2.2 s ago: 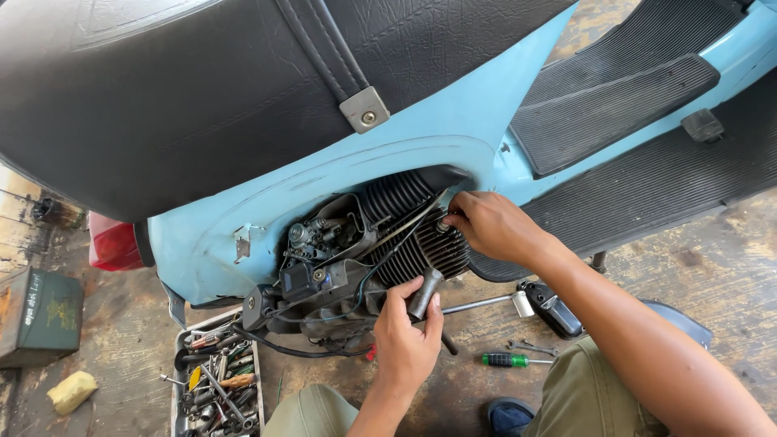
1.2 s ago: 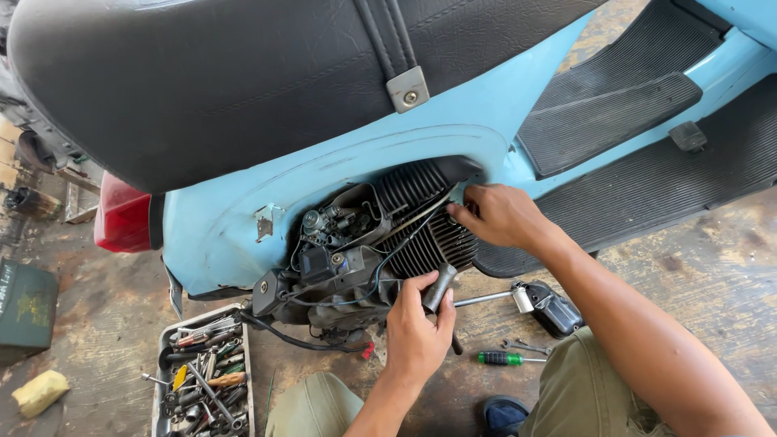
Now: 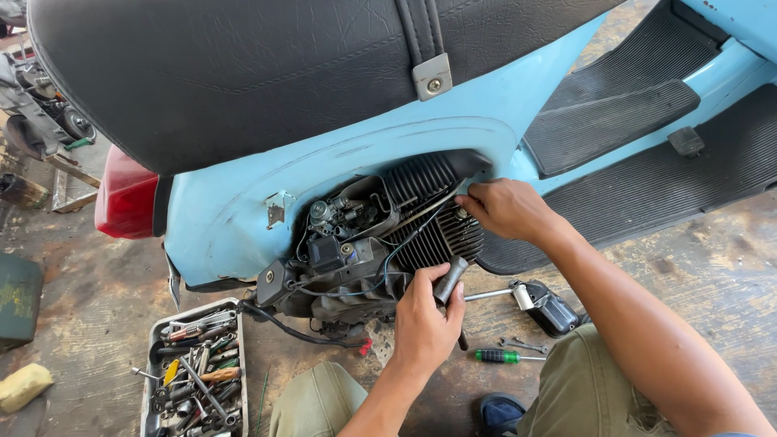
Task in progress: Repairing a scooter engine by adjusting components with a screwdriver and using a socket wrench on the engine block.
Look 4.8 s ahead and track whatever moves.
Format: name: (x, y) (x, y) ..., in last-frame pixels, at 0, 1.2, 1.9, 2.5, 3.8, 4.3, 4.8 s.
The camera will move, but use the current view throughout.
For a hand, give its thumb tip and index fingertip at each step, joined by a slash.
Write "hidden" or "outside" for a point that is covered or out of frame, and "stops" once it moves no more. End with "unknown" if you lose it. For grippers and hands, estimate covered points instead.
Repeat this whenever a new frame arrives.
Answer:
L-shaped metal socket wrench: (447, 285) (448, 284) (449, 282) (447, 281) (446, 281) (444, 281) (457, 247)
left hand: (458, 290)/(444, 270) (460, 289)/(445, 269) (461, 287)/(445, 267) (461, 287)/(445, 267) (459, 285)/(444, 266) (457, 285)/(441, 265) (475, 249)/(456, 225)
right hand: (462, 198)/(479, 208) (474, 207)/(477, 206) (472, 209)/(478, 204) (467, 204)/(480, 210) (469, 209)/(477, 209) (464, 206)/(477, 211) (480, 285)/(463, 215)

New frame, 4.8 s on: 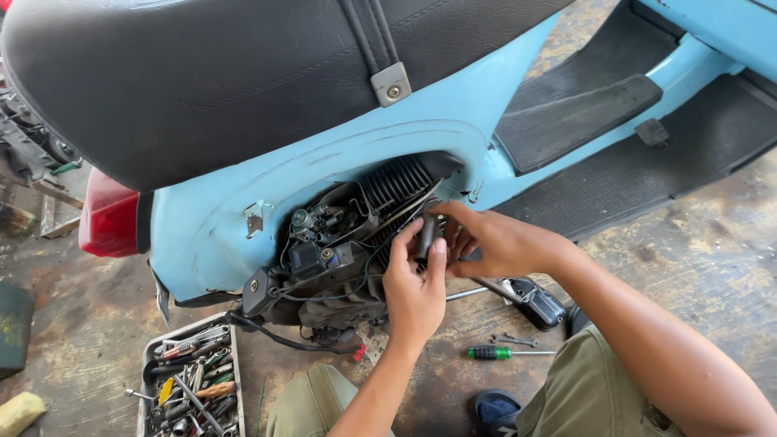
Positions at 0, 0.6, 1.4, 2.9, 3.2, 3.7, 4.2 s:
L-shaped metal socket wrench: (426, 242) (475, 190) (460, 198) (461, 195) (460, 198) (466, 201) (461, 196)
left hand: (442, 242)/(423, 221) (443, 263)/(449, 260) (436, 264)/(444, 261) stops
right hand: (450, 276)/(430, 211) (479, 193)/(477, 179) (463, 197)/(453, 189) (459, 200)/(456, 188) (457, 203)/(453, 193) (451, 196)/(458, 195) (462, 200)/(457, 192)

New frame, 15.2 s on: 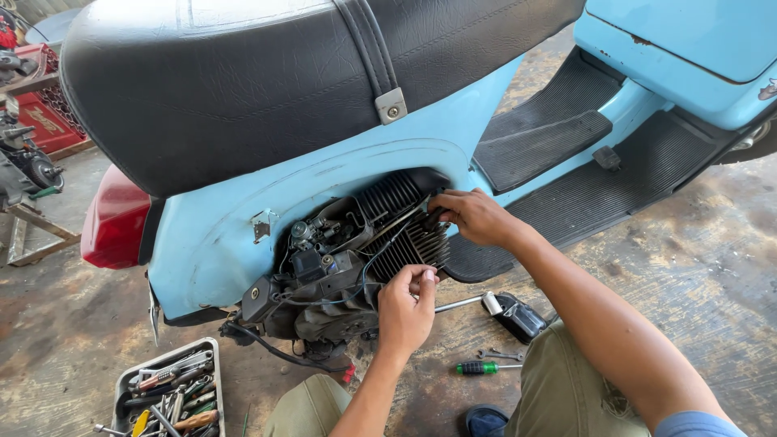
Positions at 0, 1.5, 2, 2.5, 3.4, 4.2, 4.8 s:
L-shaped metal socket wrench: (438, 214) (452, 201) (443, 211) (451, 207) (451, 208) (448, 211) (441, 213)
right hand: (436, 215)/(431, 210) (436, 206)/(450, 211) (433, 220)/(442, 213) (436, 210)/(448, 217) (439, 205)/(450, 215) (435, 212)/(444, 221) (439, 220)/(438, 211)

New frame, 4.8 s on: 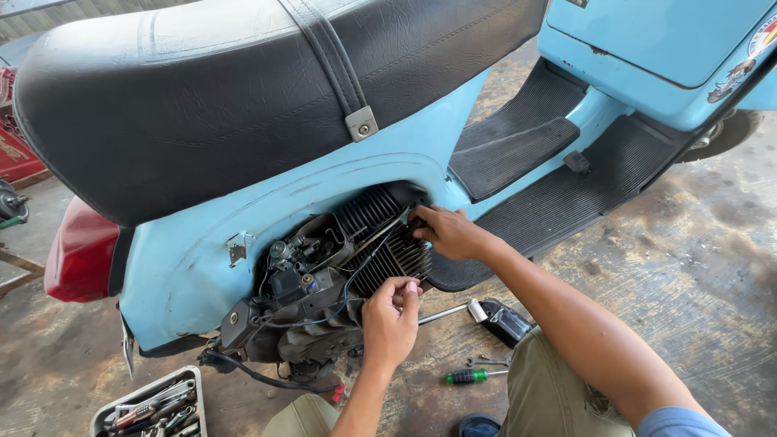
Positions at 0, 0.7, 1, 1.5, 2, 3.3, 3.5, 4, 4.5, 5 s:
L-shaped metal socket wrench: (416, 225) (423, 218) (422, 220) (425, 219) (424, 223) (430, 216) (430, 218) (424, 222) (426, 221) (430, 219)
right hand: (415, 232)/(414, 223) (417, 227)/(424, 224) (417, 231)/(422, 219) (418, 227)/(424, 221) (414, 226)/(424, 236) (419, 222)/(428, 222) (422, 226)/(426, 220) (420, 230)/(419, 221) (416, 229)/(433, 225) (418, 222)/(427, 230)

